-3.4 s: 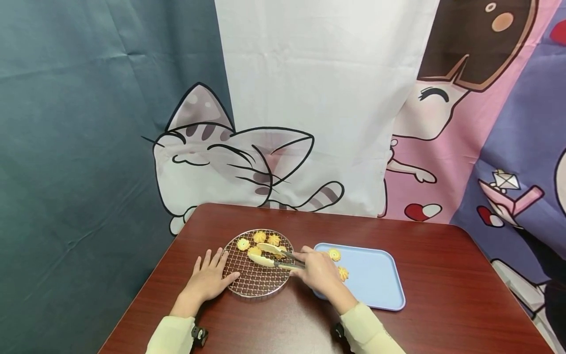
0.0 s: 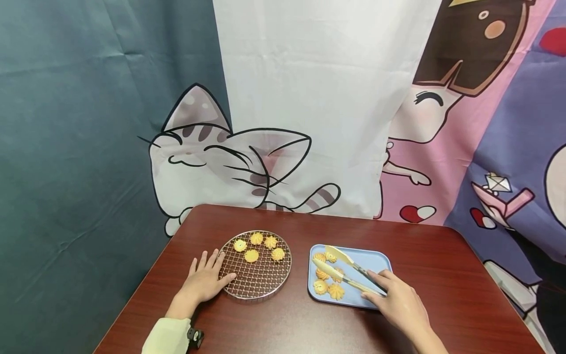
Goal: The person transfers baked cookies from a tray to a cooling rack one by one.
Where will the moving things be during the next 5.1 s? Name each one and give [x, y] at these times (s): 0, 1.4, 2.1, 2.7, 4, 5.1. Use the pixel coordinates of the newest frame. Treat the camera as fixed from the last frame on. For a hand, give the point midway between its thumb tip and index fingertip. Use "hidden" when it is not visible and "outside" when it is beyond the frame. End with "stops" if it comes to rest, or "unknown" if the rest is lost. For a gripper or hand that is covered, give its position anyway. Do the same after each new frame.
metal tongs with cream tips: [348, 273] [364, 287] [365, 287] [366, 285] [366, 283] [348, 274]
golden piped cookie: [337, 276] [337, 276] [337, 276] [339, 270] [338, 266] [320, 260]
right hand: [364, 286] [382, 302] [384, 302] [384, 301] [385, 299] [366, 288]

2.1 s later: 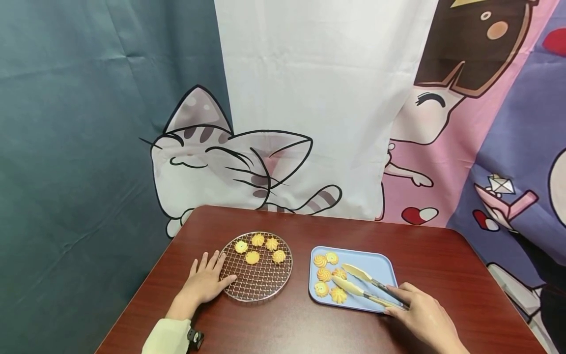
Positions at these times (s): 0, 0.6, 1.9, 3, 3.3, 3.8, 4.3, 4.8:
metal tongs with cream tips: [367, 289] [367, 288] [367, 285] [350, 277] [344, 276] [332, 274] [320, 272] [308, 271]
golden piped cookie: [340, 274] [340, 273] [339, 268] [321, 262] [314, 261] [303, 260] [291, 260] [279, 261]
right hand: [385, 305] [386, 304] [386, 302] [368, 290] [361, 289] [348, 286] [335, 284] [323, 281]

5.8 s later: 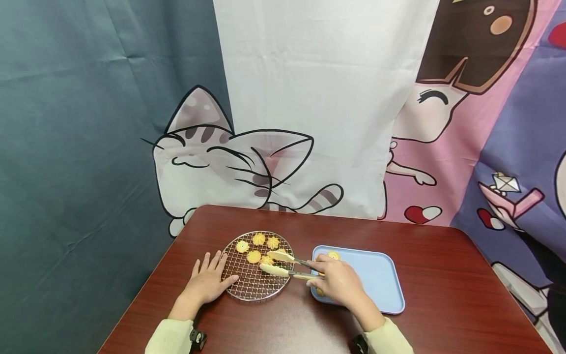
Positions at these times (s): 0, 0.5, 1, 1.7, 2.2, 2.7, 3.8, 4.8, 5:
metal tongs with cream tips: [292, 267] [290, 268] [289, 269] [298, 268] [312, 268] [327, 271] [360, 287] [372, 302] [372, 301]
right hand: [306, 275] [304, 274] [303, 275] [313, 277] [327, 278] [342, 282] [377, 303] [392, 318] [393, 317]

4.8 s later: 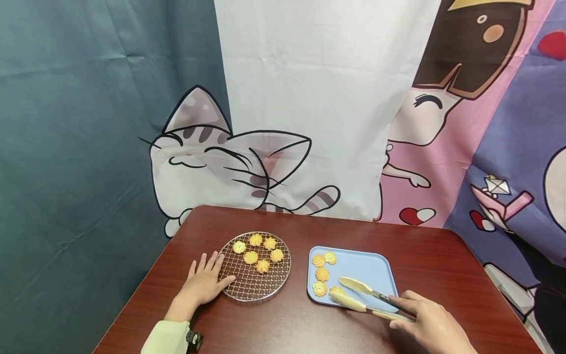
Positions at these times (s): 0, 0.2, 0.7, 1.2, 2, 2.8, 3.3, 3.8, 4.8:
metal tongs with cream tips: [369, 302] [369, 301] [367, 297] [367, 297] [365, 293] [354, 287] [342, 283] [329, 278] [309, 270]
yellow piped cookie: [336, 293] [336, 293] [338, 290] [339, 290] [338, 284] [326, 279] [313, 276] [301, 271] [284, 268]
right hand: [388, 317] [389, 316] [386, 312] [387, 312] [385, 309] [373, 301] [360, 295] [345, 287] [323, 277]

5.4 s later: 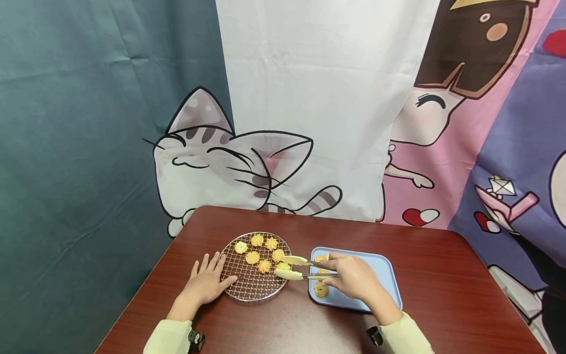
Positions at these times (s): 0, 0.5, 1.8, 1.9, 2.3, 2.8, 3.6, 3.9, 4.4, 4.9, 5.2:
metal tongs with cream tips: [306, 270] [305, 270] [334, 271] [338, 270] [352, 271] [359, 272] stops
right hand: [319, 276] [318, 277] [351, 279] [355, 280] [369, 282] stops

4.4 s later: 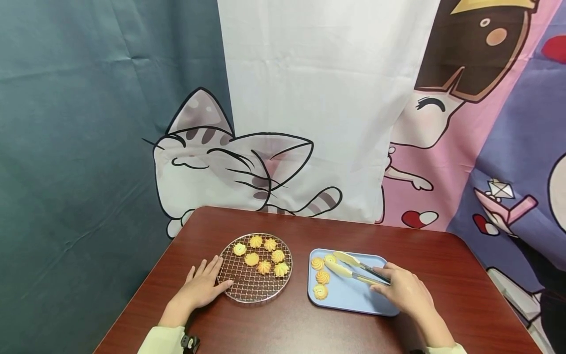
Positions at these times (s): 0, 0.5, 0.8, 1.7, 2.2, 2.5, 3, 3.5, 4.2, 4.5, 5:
metal tongs with cream tips: [356, 270] [357, 271] [358, 271] [342, 271] [326, 270] [315, 269] [299, 268] [283, 268] [267, 267] [262, 268] [258, 267]
pale yellow piped cookie: [330, 260] [331, 259] [331, 257] [312, 256] [297, 258] [288, 259] [270, 260] [252, 261] [238, 264] [234, 263] [230, 263]
right hand: [373, 282] [373, 283] [374, 283] [357, 282] [341, 281] [331, 280] [314, 278] [297, 275] [279, 273] [273, 273] [268, 272]

